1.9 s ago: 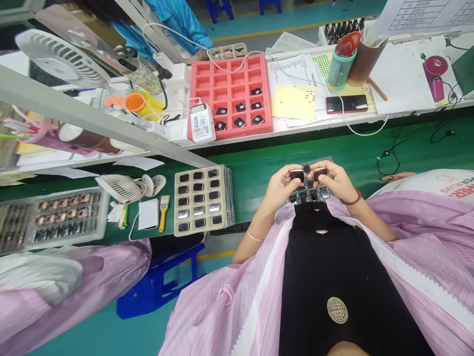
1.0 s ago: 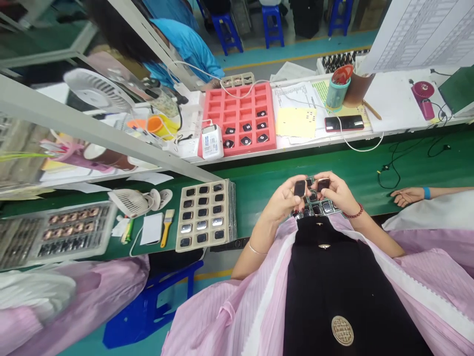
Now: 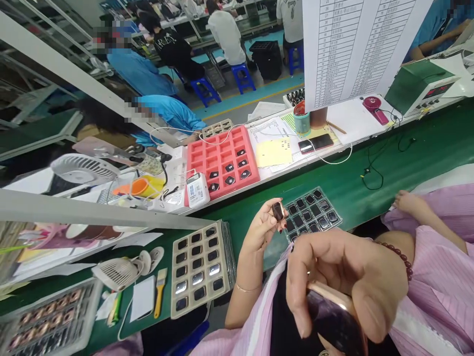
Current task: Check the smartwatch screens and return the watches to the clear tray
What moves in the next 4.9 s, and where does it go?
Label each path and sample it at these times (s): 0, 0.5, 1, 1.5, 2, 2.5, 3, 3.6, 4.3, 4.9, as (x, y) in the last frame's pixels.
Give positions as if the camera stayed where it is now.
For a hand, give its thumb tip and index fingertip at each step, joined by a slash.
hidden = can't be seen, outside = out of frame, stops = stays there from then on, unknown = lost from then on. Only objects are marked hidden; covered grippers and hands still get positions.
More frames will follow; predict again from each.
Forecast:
square black smartwatch: (278, 211) (280, 208) (272, 215) (261, 224) (283, 210) (285, 207) (287, 213) (291, 219) (299, 213) (296, 217)
square black smartwatch: (335, 318) (299, 199) (308, 198) (320, 196) (303, 202) (303, 202) (303, 207) (307, 213) (315, 208) (322, 203)
left hand: (279, 217)/(281, 200) (289, 213)/(285, 200) unknown
right hand: (377, 338)/(289, 307) (297, 207)/(291, 193) unknown

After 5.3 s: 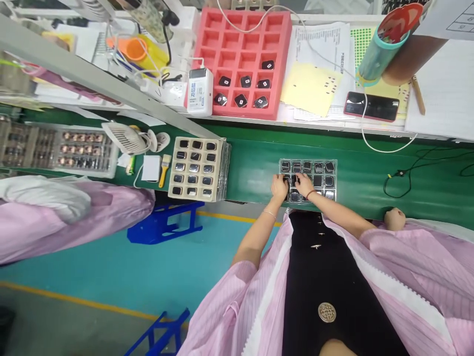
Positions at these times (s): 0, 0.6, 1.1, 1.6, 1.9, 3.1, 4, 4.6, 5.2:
square black smartwatch: hidden hidden (314, 182) (324, 194) (323, 187) (317, 182) (326, 192) (328, 195) (331, 196)
square black smartwatch: hidden (329, 181) (340, 183) (349, 195) (344, 192) (344, 181) (356, 192) (362, 192) (363, 194)
left hand: (285, 181)/(285, 176) (310, 184)/(308, 180) (322, 186)/(319, 180) (323, 198)/(327, 176) (324, 194)/(326, 178) (325, 186)/(323, 175) (333, 195)/(332, 183) (335, 197)/(334, 185) (336, 206)/(336, 189)
right hand: (298, 183)/(295, 175) (328, 185)/(330, 180) (336, 183)/(333, 179) (355, 198)/(340, 183) (349, 197)/(336, 181) (337, 188)/(335, 169) (353, 197)/(346, 178) (357, 201)/(351, 180) (356, 202)/(353, 183)

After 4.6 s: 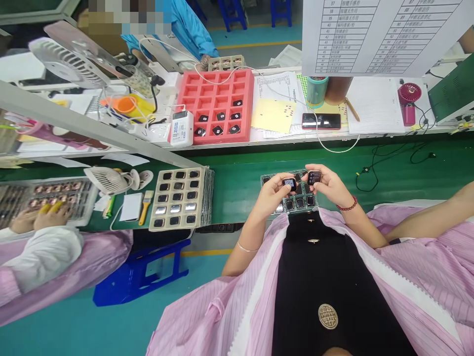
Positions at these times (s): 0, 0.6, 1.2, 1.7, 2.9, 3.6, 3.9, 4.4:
square black smartwatch: (314, 177) (316, 179) (312, 182) (311, 182) (313, 180) (311, 183) (311, 183) (308, 185)

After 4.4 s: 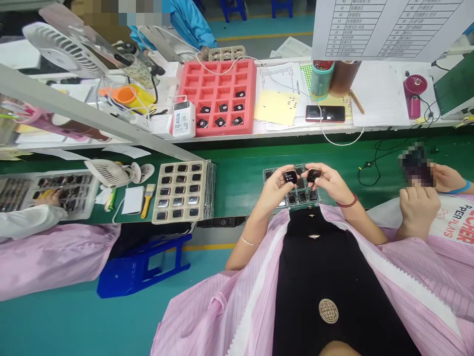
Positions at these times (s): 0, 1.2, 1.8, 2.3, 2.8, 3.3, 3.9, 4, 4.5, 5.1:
left hand: (296, 181)/(295, 169) (290, 182)/(290, 168) (294, 170)/(296, 165) (295, 168)/(297, 166) (294, 173)/(296, 170) (296, 172)/(298, 170) (297, 175)/(297, 165) (297, 178)/(296, 162) (293, 175)/(291, 164) (294, 175)/(293, 163)
right hand: (312, 181)/(305, 168) (309, 179)/(305, 167) (312, 173)/(307, 162) (314, 171)/(308, 162) (313, 176)/(307, 166) (316, 178)/(310, 167) (315, 177)/(309, 165) (314, 177)/(309, 164) (307, 177)/(301, 161) (308, 174)/(303, 162)

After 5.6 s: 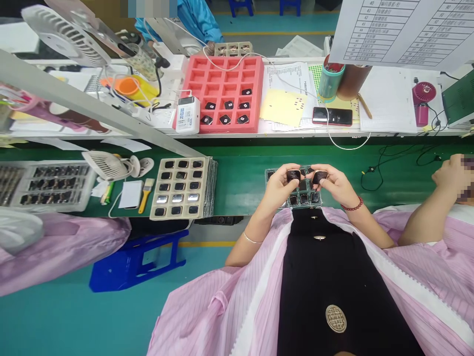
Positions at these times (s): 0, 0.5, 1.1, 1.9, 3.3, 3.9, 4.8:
square black smartwatch: (293, 175) (285, 177) (251, 164) (187, 177) (258, 171) (245, 163) (258, 169)
square black smartwatch: (320, 177) (310, 174) (277, 162) (225, 177) (290, 169) (278, 165) (295, 178)
left hand: (303, 181)/(300, 168) (295, 178)/(293, 169) (259, 171)/(260, 151) (192, 187)/(203, 162) (266, 182)/(269, 154) (256, 170)/(259, 153) (258, 160)/(272, 163)
right hand: (316, 181)/(310, 168) (307, 178)/(300, 166) (273, 169)/(269, 152) (220, 184)/(215, 163) (287, 177)/(278, 156) (271, 171)/(270, 150) (289, 172)/(288, 168)

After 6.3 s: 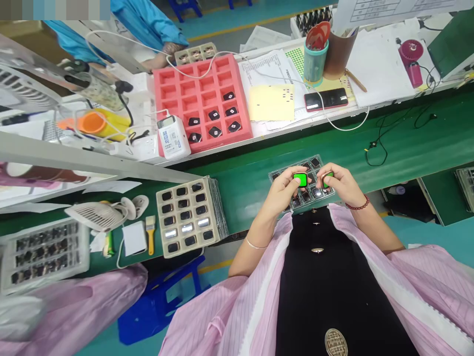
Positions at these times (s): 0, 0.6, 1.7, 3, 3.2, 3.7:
square black smartwatch: (300, 180) (291, 177) (296, 178) (312, 168) (316, 168) (326, 167)
square black smartwatch: (327, 179) (317, 174) (323, 178) (334, 159) (334, 160) (345, 157)
left hand: (304, 176)/(306, 171) (299, 184)/(297, 168) (308, 187)/(302, 165) (323, 172)/(311, 156) (326, 173)/(316, 158) (336, 172)/(326, 156)
right hand: (319, 178)/(318, 177) (314, 178)/(308, 168) (320, 190)/(316, 168) (330, 168)/(322, 155) (331, 171)/(323, 159) (342, 168)/(333, 156)

